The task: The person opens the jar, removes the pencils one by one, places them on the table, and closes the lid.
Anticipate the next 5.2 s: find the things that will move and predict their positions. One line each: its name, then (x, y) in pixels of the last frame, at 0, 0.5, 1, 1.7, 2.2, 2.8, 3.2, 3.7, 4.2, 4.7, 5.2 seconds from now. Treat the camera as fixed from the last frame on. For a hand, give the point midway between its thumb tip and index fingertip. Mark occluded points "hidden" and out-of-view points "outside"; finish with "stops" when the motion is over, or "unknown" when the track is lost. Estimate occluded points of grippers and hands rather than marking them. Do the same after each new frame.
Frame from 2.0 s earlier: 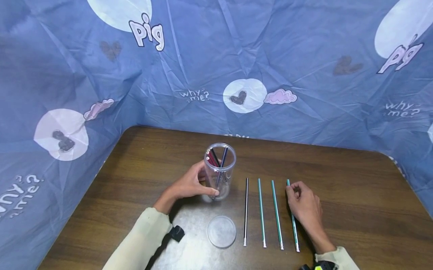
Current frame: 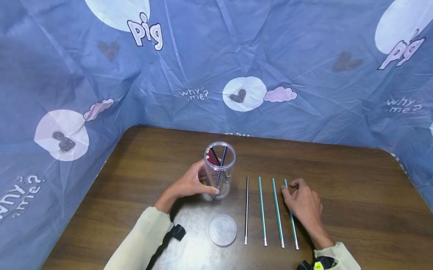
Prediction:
red pencil: (213, 164) (213, 164) (213, 164) (213, 164) (213, 164) (213, 164) (214, 165) (215, 165) (215, 163) (218, 161) (223, 159)
right hand: (282, 182) (280, 175) (258, 171) (233, 161) (220, 153) (211, 160) (210, 161) (209, 164) (209, 162) (214, 158) (223, 152)

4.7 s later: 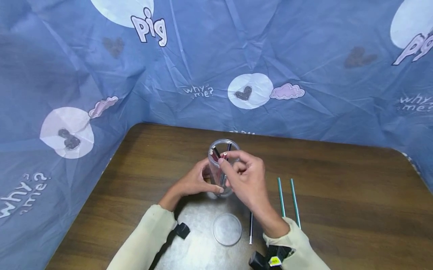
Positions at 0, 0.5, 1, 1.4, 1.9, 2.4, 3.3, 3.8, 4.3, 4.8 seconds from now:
red pencil: (223, 160) (227, 158) (231, 159) (234, 158) (238, 159) (243, 158) (265, 156) (290, 156) (299, 154) (292, 152)
right hand: (219, 157) (228, 151) (232, 152) (238, 149) (243, 148) (251, 150) (285, 149) (318, 151) (325, 142) (310, 130)

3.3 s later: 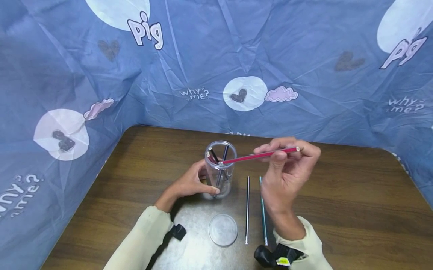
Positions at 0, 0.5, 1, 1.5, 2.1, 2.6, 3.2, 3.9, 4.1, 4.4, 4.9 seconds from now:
red pencil: (260, 156) (284, 156) (293, 154) (286, 152) (286, 157) (282, 156) stops
right hand: (278, 149) (309, 151) (316, 142) (302, 131) (296, 129) (290, 129) (289, 128) (285, 129) stops

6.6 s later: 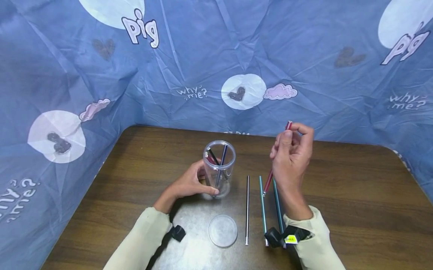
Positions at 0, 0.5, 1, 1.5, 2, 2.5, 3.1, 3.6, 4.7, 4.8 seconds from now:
red pencil: (277, 158) (277, 160) (283, 166) (288, 175) (296, 184) (301, 190) (309, 202) (309, 212) (306, 215) (306, 215)
right hand: (281, 128) (281, 131) (284, 137) (287, 144) (293, 152) (296, 157) (299, 166) (296, 177) (293, 184) (293, 184)

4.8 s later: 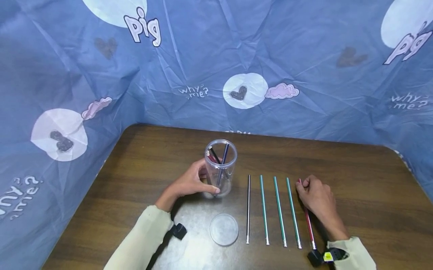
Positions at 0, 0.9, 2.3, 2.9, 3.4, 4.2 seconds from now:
right hand: (294, 183) (295, 181) (240, 165) (211, 162) stops

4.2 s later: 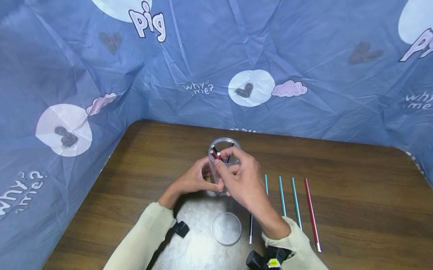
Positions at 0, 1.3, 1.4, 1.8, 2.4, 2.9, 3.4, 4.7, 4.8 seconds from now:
red pencil: (219, 160) (237, 151) (241, 150) (261, 148) (285, 149) (280, 149) (282, 151) (308, 165) (309, 166)
right hand: (214, 160) (242, 142) (247, 142) (273, 142) (302, 142) (290, 137) (291, 136) (312, 145) (313, 146)

